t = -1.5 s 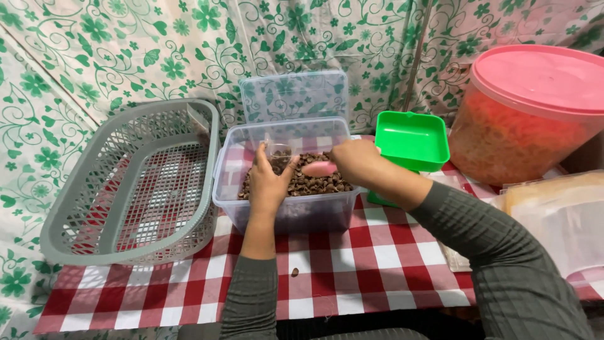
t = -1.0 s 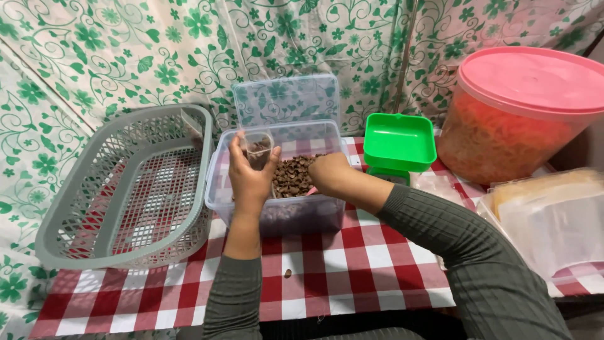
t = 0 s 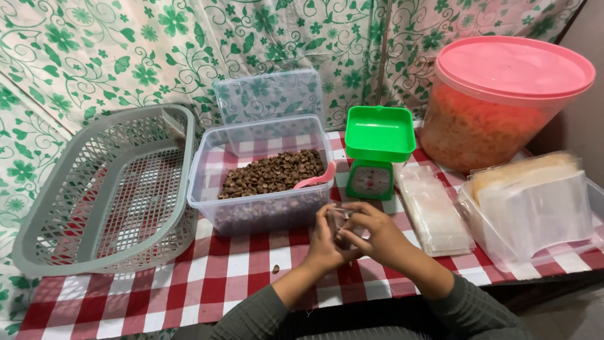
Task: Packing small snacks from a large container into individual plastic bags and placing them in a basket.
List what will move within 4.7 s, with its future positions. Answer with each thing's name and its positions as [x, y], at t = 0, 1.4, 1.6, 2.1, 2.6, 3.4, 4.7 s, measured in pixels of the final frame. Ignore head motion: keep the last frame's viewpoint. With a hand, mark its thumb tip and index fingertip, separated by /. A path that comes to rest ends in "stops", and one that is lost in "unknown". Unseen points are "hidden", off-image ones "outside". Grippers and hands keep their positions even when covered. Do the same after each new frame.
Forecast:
clear bag of brown snacks: [343, 229] [400, 112] [398, 122] [396, 122] [396, 122] [394, 123] [349, 241]
left hand: [366, 252]/[333, 207] [332, 242]/[319, 211] [333, 241]/[320, 210] [340, 234]/[338, 225] [345, 241]/[344, 236] [340, 241]/[338, 239] [348, 254]/[339, 214]
right hand: [340, 233]/[346, 232] [428, 101]/[449, 87] [424, 113]/[449, 104] [372, 240]/[370, 234] [359, 246]/[357, 243] [436, 99]/[438, 106] [355, 228]/[348, 209]

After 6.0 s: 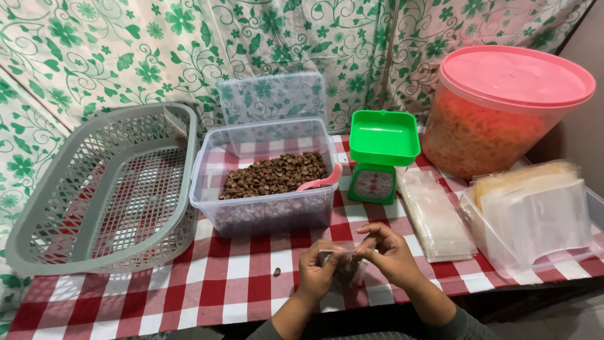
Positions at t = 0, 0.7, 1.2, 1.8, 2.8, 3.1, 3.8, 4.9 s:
left hand: [339, 252]/[341, 252] [333, 251]/[334, 253] [340, 256]/[339, 259] [342, 256]/[342, 257] [327, 262]/[327, 261] [326, 263]/[327, 262] [324, 264]/[325, 264] [324, 265]/[323, 266]
right hand: [357, 250]/[359, 234] [364, 252]/[359, 235] [346, 259]/[353, 231] [349, 260]/[359, 236] [354, 262]/[363, 231] stops

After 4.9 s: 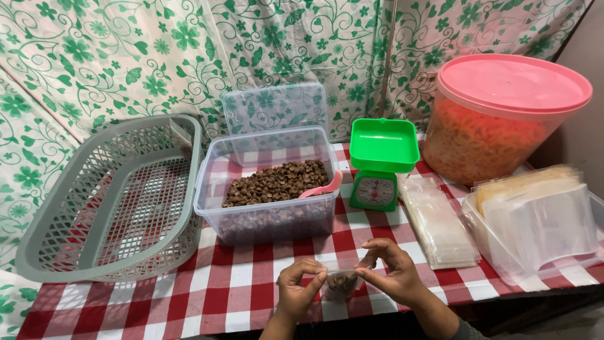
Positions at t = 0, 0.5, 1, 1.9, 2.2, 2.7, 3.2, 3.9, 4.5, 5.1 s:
clear bag of brown snacks: [341, 282] [340, 282] [340, 283] [340, 282] [341, 282] [341, 282] [315, 272] [308, 284] [203, 250] [154, 144]
left hand: [325, 273]/[324, 274] [325, 273]/[324, 275] [325, 274]/[323, 275] [325, 274]/[324, 275] [325, 274]/[323, 276] [325, 273]/[323, 275] [297, 261]/[294, 266] [291, 272]/[295, 275] [229, 281]/[225, 269] [234, 277]/[238, 281]
right hand: [357, 272]/[363, 247] [358, 272]/[363, 248] [358, 272]/[363, 249] [358, 272]/[362, 248] [358, 273]/[362, 249] [358, 271]/[363, 247] [379, 256]/[381, 241] [327, 284]/[321, 243] [211, 218]/[198, 214] [158, 129]/[159, 124]

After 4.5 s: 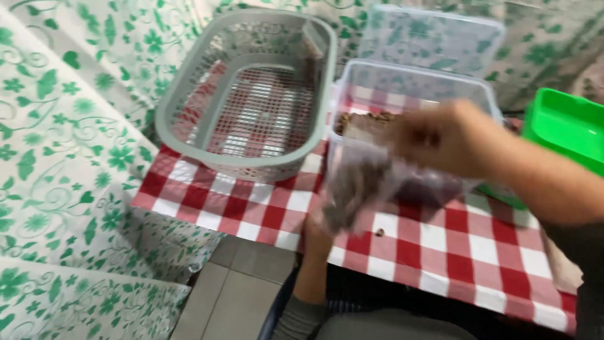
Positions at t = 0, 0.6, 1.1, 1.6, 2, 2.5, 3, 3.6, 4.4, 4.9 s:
clear bag of brown snacks: [357, 179] [287, 42] [285, 67] [283, 93] stops
empty clear plastic bag: hidden hidden hidden hidden hidden hidden hidden [595, 244] [483, 256] [463, 263]
left hand: [329, 212]/[328, 199] [350, 213]/[350, 218] [350, 216]/[352, 218] [346, 215]/[346, 218] [348, 210]/[347, 216] [367, 213]/[367, 215] [397, 222]/[395, 225] [393, 224]/[393, 225] [471, 284]/[461, 252] [475, 284]/[481, 232]
right hand: [396, 150]/[381, 140] [294, 24]/[297, 19] [293, 39]/[299, 29] [334, 47]/[331, 23] [486, 163]/[484, 127] outside [552, 275]/[568, 254] [596, 270]/[588, 258] [514, 258]/[506, 247] [494, 270]/[480, 238]

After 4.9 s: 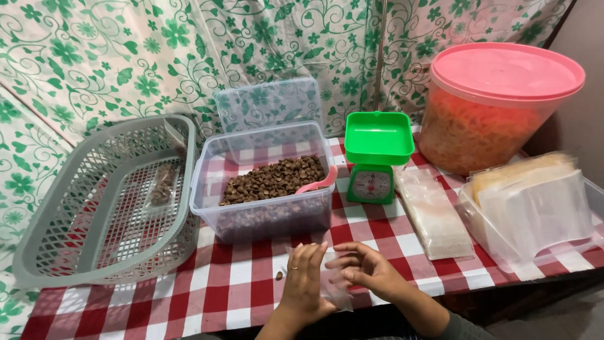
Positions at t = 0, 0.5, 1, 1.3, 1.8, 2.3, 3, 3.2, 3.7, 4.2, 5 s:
empty clear plastic bag: [326, 279] [335, 280] [340, 276] [340, 273] [332, 270] [332, 268] [316, 252] [303, 266] [321, 265] [329, 263] [326, 263]
left hand: [346, 291]/[325, 247] [355, 289]/[338, 253] [369, 310]/[336, 241] [361, 300]/[338, 240] [368, 292]/[349, 246] [355, 295]/[343, 241] [307, 289]/[322, 226] [289, 292]/[287, 220] [350, 274]/[330, 241] [353, 277]/[340, 244] [345, 271]/[344, 245]
right hand: [345, 274]/[335, 250] [347, 278]/[337, 261] [352, 263]/[344, 247] [354, 260]/[348, 243] [350, 276]/[350, 255] [358, 264]/[356, 248] [357, 257]/[359, 241] [347, 267]/[341, 251] [354, 271]/[345, 249] [354, 255]/[357, 251] [344, 278]/[338, 257]

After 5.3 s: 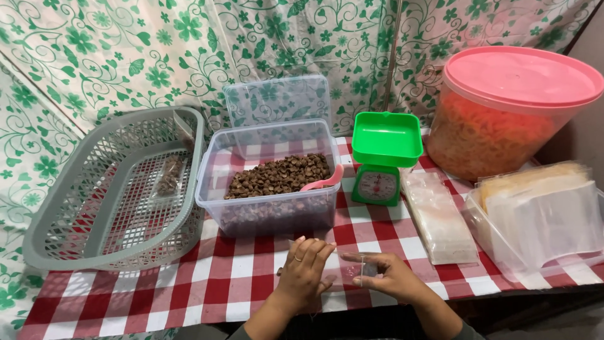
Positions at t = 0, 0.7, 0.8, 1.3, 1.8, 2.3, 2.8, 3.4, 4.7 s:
empty clear plastic bag: [334, 269] [341, 267] [341, 267] [340, 252] [339, 253] [334, 261] stops
left hand: [335, 275]/[332, 245] [329, 280]/[322, 244] [329, 272]/[322, 249] [312, 265]/[301, 241] [301, 259]/[299, 246] [300, 259]/[294, 253] [300, 259]/[295, 261] [300, 262]/[295, 267] [297, 258]/[301, 257]
right hand: [352, 283]/[341, 256] [363, 281]/[351, 255] [364, 281]/[353, 261] [368, 270]/[359, 246] [366, 272]/[356, 247] [363, 278]/[351, 254] stops

